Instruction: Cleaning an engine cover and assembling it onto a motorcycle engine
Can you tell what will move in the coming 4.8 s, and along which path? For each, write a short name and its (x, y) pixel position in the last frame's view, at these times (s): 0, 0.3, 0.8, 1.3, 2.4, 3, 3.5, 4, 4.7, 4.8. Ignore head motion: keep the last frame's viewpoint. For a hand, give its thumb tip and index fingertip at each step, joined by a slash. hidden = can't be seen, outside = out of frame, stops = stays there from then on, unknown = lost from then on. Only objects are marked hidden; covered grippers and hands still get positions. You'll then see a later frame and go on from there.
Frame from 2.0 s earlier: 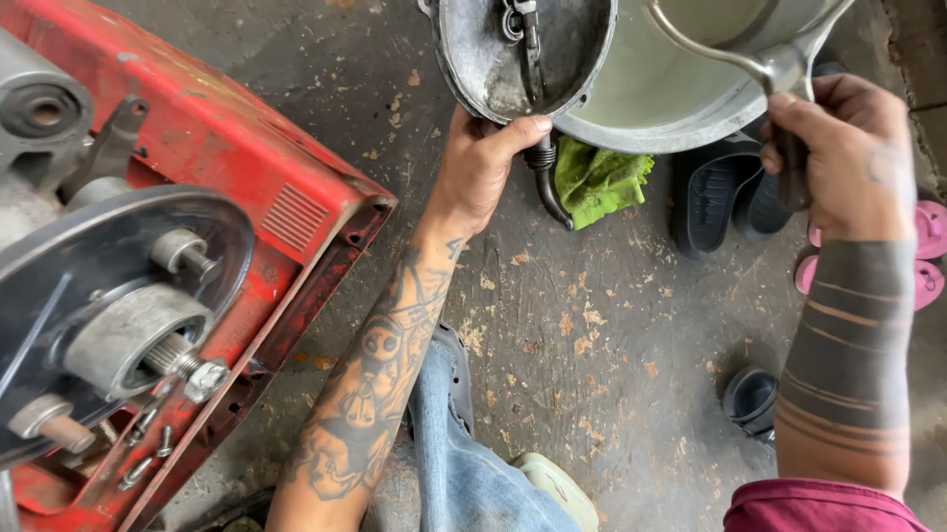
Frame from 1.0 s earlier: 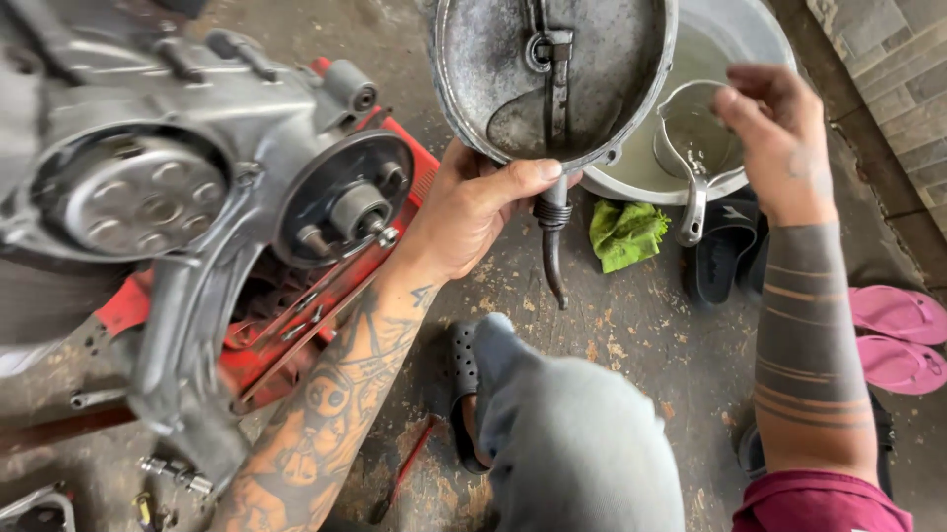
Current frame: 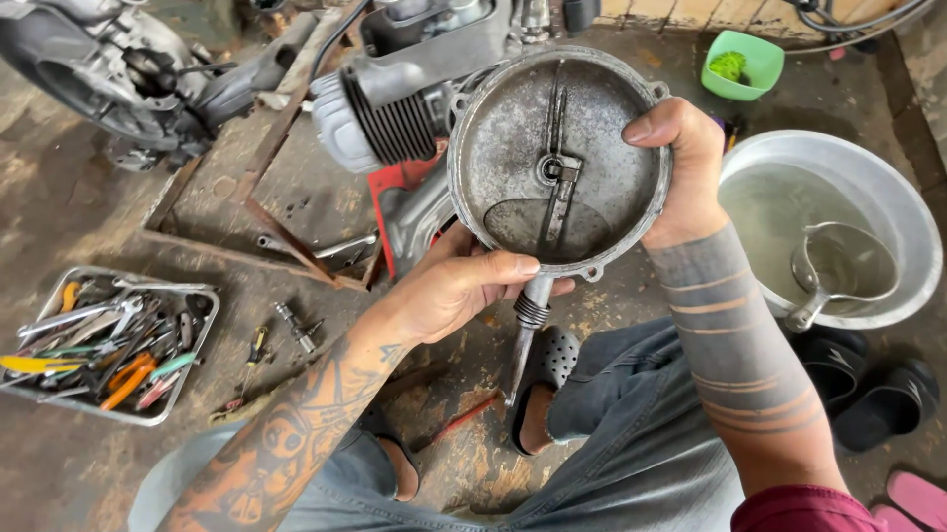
round metal engine cover with lever: (559, 164) (527, 169) (560, 118) (567, 109) (560, 121) (546, 129) (520, 161) (409, 220) (376, 220) (358, 218)
left hand: (523, 271)/(546, 212) (464, 264)/(500, 218) (440, 347)/(445, 254) (459, 326)/(465, 281) (454, 328)/(509, 308) (468, 333)/(509, 310) (433, 307)/(487, 314) (353, 232)/(379, 208) (324, 252)/(340, 223) (312, 252)/(319, 233)
right hand: (652, 132)/(639, 125) (619, 130)/(625, 134) (653, 99)/(658, 108) (674, 92)/(678, 106) (662, 100)/(669, 114) (642, 107)/(651, 109) (600, 127)/(606, 123) (468, 170)/(441, 161) (435, 152)/(410, 128) (411, 143)/(377, 112)

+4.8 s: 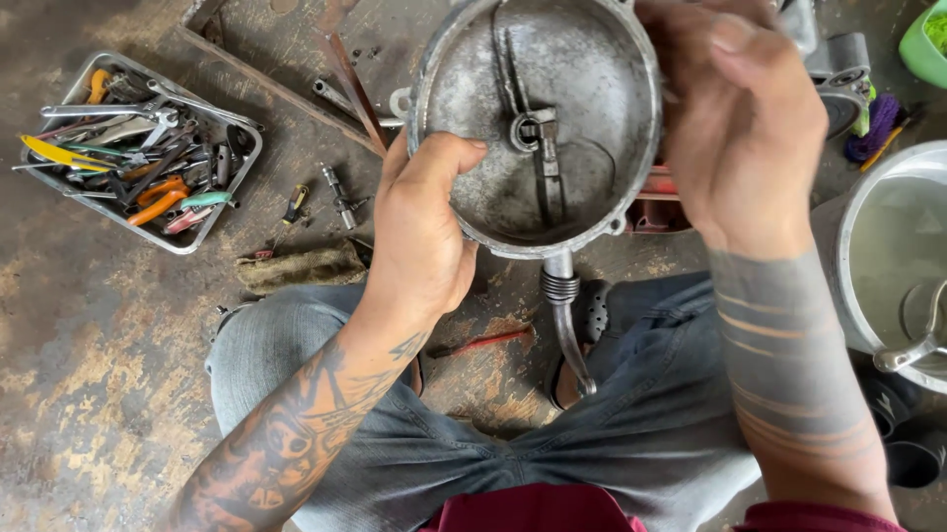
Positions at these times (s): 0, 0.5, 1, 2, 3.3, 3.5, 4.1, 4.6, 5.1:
round metal engine cover with lever: (536, 124) (470, 106) (460, 114) (469, 113) (471, 115) (472, 116) (480, 119) stops
left hand: (459, 151)/(473, 127) (403, 161)/(409, 132) (405, 184)/(403, 155) (427, 196)/(444, 197) (421, 197)/(435, 192) (418, 195)/(436, 191) (451, 205)/(455, 209) (424, 198)/(437, 191) (421, 197)/(422, 172)
right hand: (719, 45)/outside (579, 358)/(603, 269) (565, 349)/(581, 291) (632, 303)/(583, 278) (586, 350)/(583, 284) (584, 352)/(584, 285) (586, 356)/(587, 285) (583, 355)/(584, 284) (573, 359)/(574, 289)

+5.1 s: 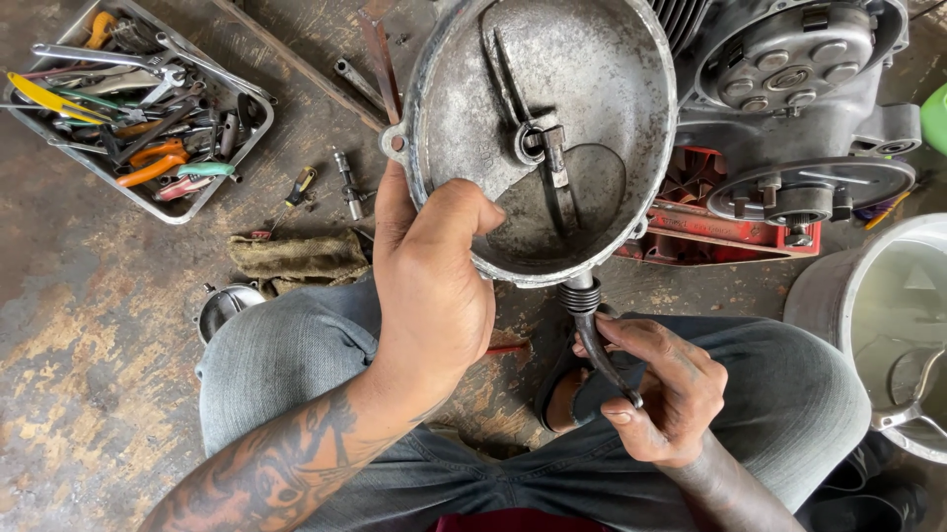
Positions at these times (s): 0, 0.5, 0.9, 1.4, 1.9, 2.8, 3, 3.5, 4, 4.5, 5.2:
round metal engine cover with lever: (540, 134) (522, 130) (510, 124) (503, 119) (501, 124) (515, 126) (517, 124) (521, 121) stops
left hand: (470, 209)/(477, 182) (455, 202)/(454, 179) (446, 203)/(447, 148) (439, 196)/(438, 142) (440, 201)/(436, 154) (445, 205)/(449, 161) (447, 201)/(448, 162) (445, 196)/(450, 167) (445, 198)/(453, 186) (449, 198)/(470, 183) (487, 204)/(480, 231)
right hand: (599, 403)/(605, 324) (585, 389)/(603, 330) (580, 382)/(604, 341) (583, 375)/(605, 340) (582, 374)/(600, 344) (573, 374)/(591, 347) (573, 373)/(591, 347) (571, 374)/(592, 346) (570, 375)/(591, 347) (570, 383)/(582, 326) (606, 351)/(581, 318)

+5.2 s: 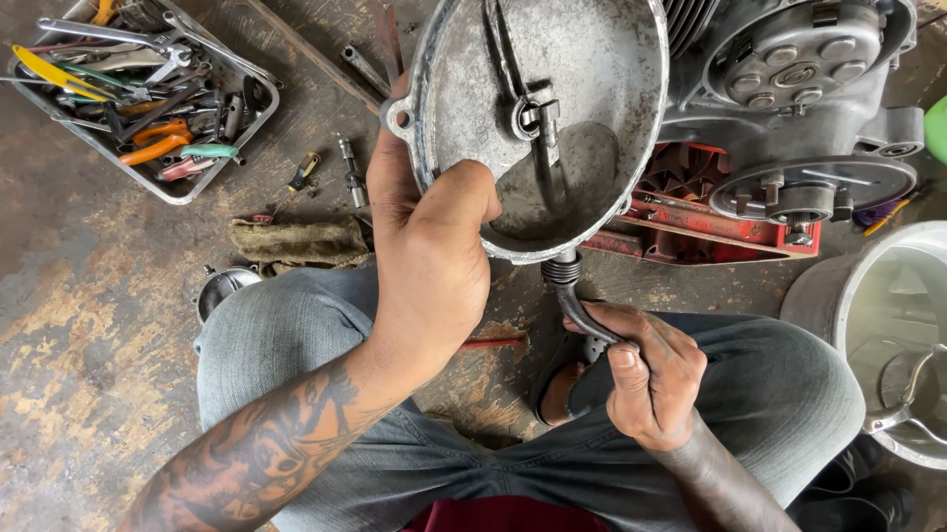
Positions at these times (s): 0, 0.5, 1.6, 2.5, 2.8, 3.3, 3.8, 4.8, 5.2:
round metal engine cover with lever: (537, 111) (561, 118) (586, 178) (789, 148) (851, 156) (857, 172) (898, 176) (925, 178) (936, 183)
left hand: (495, 192)/(488, 220) (484, 189)/(481, 218) (492, 207)/(492, 225) (607, 257)/(628, 249) (664, 328)/(691, 321) (681, 354)/(700, 363) (677, 355)/(697, 338) (689, 379)/(712, 355) (689, 378)/(709, 356)
right hand: (611, 345)/(586, 312) (552, 401)/(578, 319) (715, 120)/(678, 146) outside outside outside outside outside outside

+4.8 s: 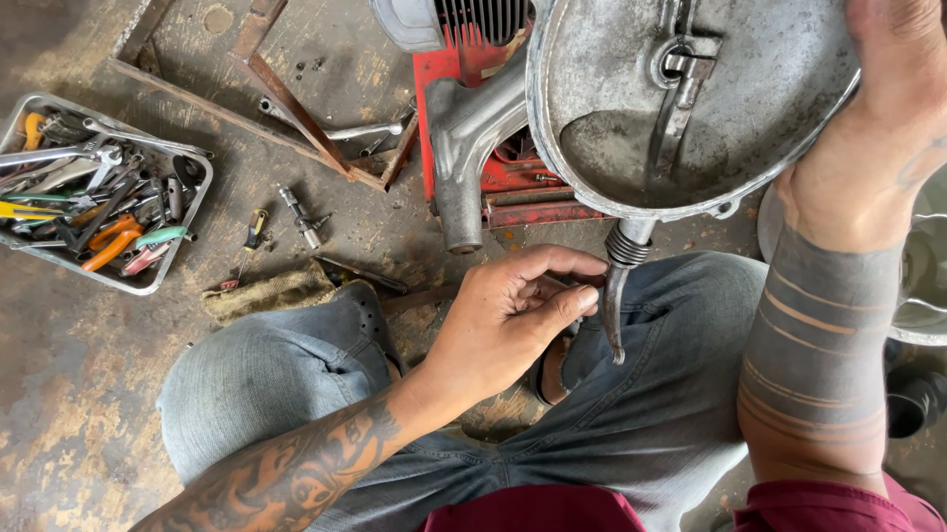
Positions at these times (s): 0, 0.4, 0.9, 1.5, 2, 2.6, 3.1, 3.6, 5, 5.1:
round metal engine cover with lever: (691, 64) (694, 65) (695, 65) (703, 59) (708, 55) (711, 56) (712, 53) (712, 54) (691, 56) (690, 57)
right hand: outside outside outside outside outside outside (913, 6)/outside (918, 3)/outside outside outside

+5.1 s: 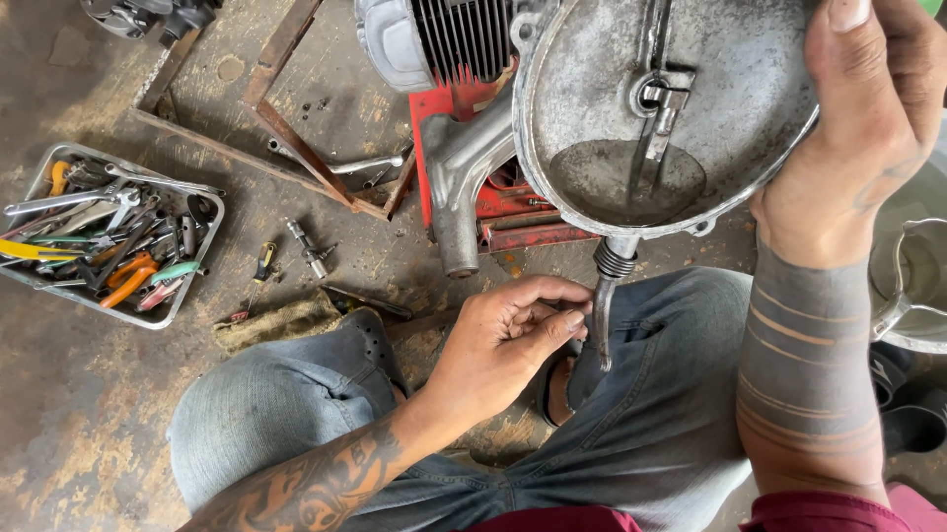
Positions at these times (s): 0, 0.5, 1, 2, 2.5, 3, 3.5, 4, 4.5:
round metal engine cover with lever: (666, 92) (668, 92) (670, 92) (693, 94) (692, 94) (701, 90) stops
right hand: (855, 13)/outside (850, 19)/outside (855, 9)/(826, 15) (882, 24)/outside (881, 39)/(845, 16) (894, 43)/(843, 9) stops

